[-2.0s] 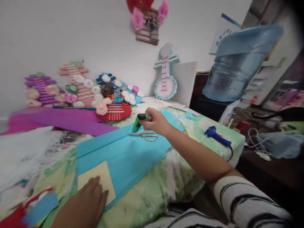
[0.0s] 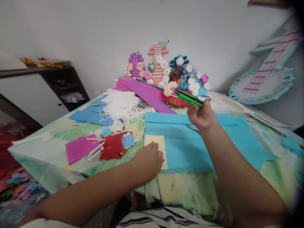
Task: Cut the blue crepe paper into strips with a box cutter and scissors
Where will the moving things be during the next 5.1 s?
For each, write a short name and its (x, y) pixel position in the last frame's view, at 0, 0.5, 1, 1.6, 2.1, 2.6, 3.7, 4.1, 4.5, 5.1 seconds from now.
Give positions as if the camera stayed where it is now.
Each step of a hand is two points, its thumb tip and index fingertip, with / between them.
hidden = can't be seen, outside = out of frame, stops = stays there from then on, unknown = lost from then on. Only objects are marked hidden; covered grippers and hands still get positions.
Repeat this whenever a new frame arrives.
green and black box cutter: (188, 98) (179, 107) (165, 117) (165, 117) (168, 112) (172, 120) stops
left hand: (162, 160)/(158, 155) (163, 160)/(158, 154) (163, 161)/(159, 155) (164, 161)/(159, 155) (165, 160)/(160, 155) (164, 160)/(160, 151) (165, 162)/(160, 149) (167, 163)/(158, 148) stops
right hand: (209, 96)/(196, 100) (174, 104)/(172, 103) (158, 116)/(155, 115) (155, 119)/(154, 118) (150, 124)/(152, 122) (150, 132)/(149, 130) (150, 131)/(148, 131) (150, 131)/(149, 131) (149, 132)/(148, 132) (151, 131)/(150, 130)

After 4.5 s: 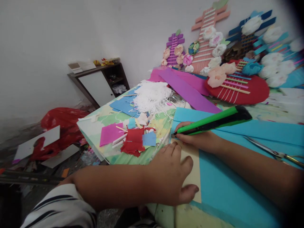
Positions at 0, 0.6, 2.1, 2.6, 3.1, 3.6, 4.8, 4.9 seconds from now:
green and black box cutter: (213, 122) (216, 122) (218, 122) (221, 120) (221, 120) (225, 122) (227, 120) (226, 120)
left hand: (197, 190)/(188, 159) (197, 190)/(187, 159) (197, 189)/(186, 152) stops
right hand: (176, 135)/(175, 135) (179, 134)/(178, 132) (179, 136)/(178, 135) (182, 134)/(181, 132) (181, 134)/(180, 134) (181, 135)/(182, 135) (184, 136)/(183, 135) (184, 136)/(184, 135)

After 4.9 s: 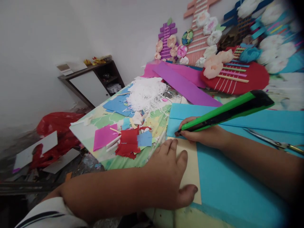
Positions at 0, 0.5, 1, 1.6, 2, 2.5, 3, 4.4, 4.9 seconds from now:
green and black box cutter: (224, 113) (224, 113) (224, 112) (225, 112) (226, 113) (225, 113) (225, 112) (228, 107) (228, 106)
right hand: (180, 133)/(180, 132) (180, 133)/(180, 132) (180, 133)/(180, 132) (180, 133)/(181, 132) (181, 134)/(181, 135) (181, 135)/(181, 136) (184, 134)/(183, 135) (186, 133)/(186, 134) (187, 133)/(185, 133)

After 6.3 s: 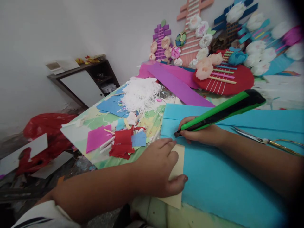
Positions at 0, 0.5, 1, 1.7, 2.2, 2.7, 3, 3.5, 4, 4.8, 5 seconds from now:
green and black box cutter: (220, 113) (220, 113) (221, 116) (221, 114) (222, 110) (223, 114) (225, 109) (226, 110) (228, 109) stops
pale yellow rectangular card: (169, 175) (165, 190) (164, 190) (164, 190) (164, 191) (164, 192) (163, 191) stops
left hand: (185, 179)/(175, 159) (182, 172)/(177, 152) (181, 173)/(177, 152) (181, 173)/(176, 152) (180, 174)/(176, 152) (180, 173)/(176, 152) (180, 173)/(176, 152) (181, 173)/(178, 143) stops
right hand: (179, 134)/(179, 133) (180, 134)/(180, 132) (181, 136)/(180, 136) (182, 136)/(181, 134) (182, 133)/(180, 132) (183, 135)/(181, 134) (185, 133)/(183, 132) (185, 134)/(183, 133) (187, 134)/(185, 132) stops

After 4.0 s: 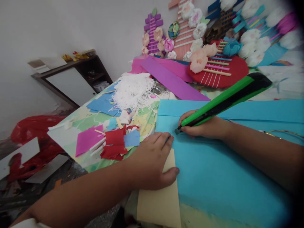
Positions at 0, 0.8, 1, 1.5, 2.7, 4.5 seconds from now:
green and black box cutter: (223, 102) (225, 100) (225, 101) (225, 101) (215, 95) (217, 96)
pale yellow rectangular card: (159, 189) (159, 189) (159, 189) (159, 190) (140, 185) hidden
left hand: (177, 170)/(173, 139) (177, 170)/(174, 139) (177, 170)/(174, 140) (176, 169)/(174, 139) (157, 141)/(166, 145) unknown
right hand: (182, 130)/(180, 129) (183, 130)/(181, 128) (183, 129)/(181, 127) (184, 130)/(180, 129) (187, 119)/(186, 117) (186, 118)/(186, 117)

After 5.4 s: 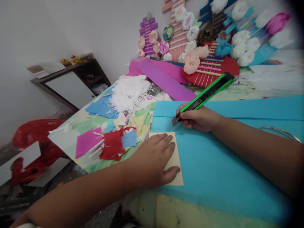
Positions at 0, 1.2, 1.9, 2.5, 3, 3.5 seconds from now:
green and black box cutter: (205, 96) (222, 110) (221, 109) (219, 110) (221, 107) (222, 107)
left hand: (178, 170)/(175, 145) (177, 176)/(176, 149) stops
right hand: (178, 117)/(177, 116) (178, 128)/(179, 126) (175, 131)/(176, 130) (175, 132)/(175, 130) (178, 129)/(177, 130) (178, 131)/(177, 131)

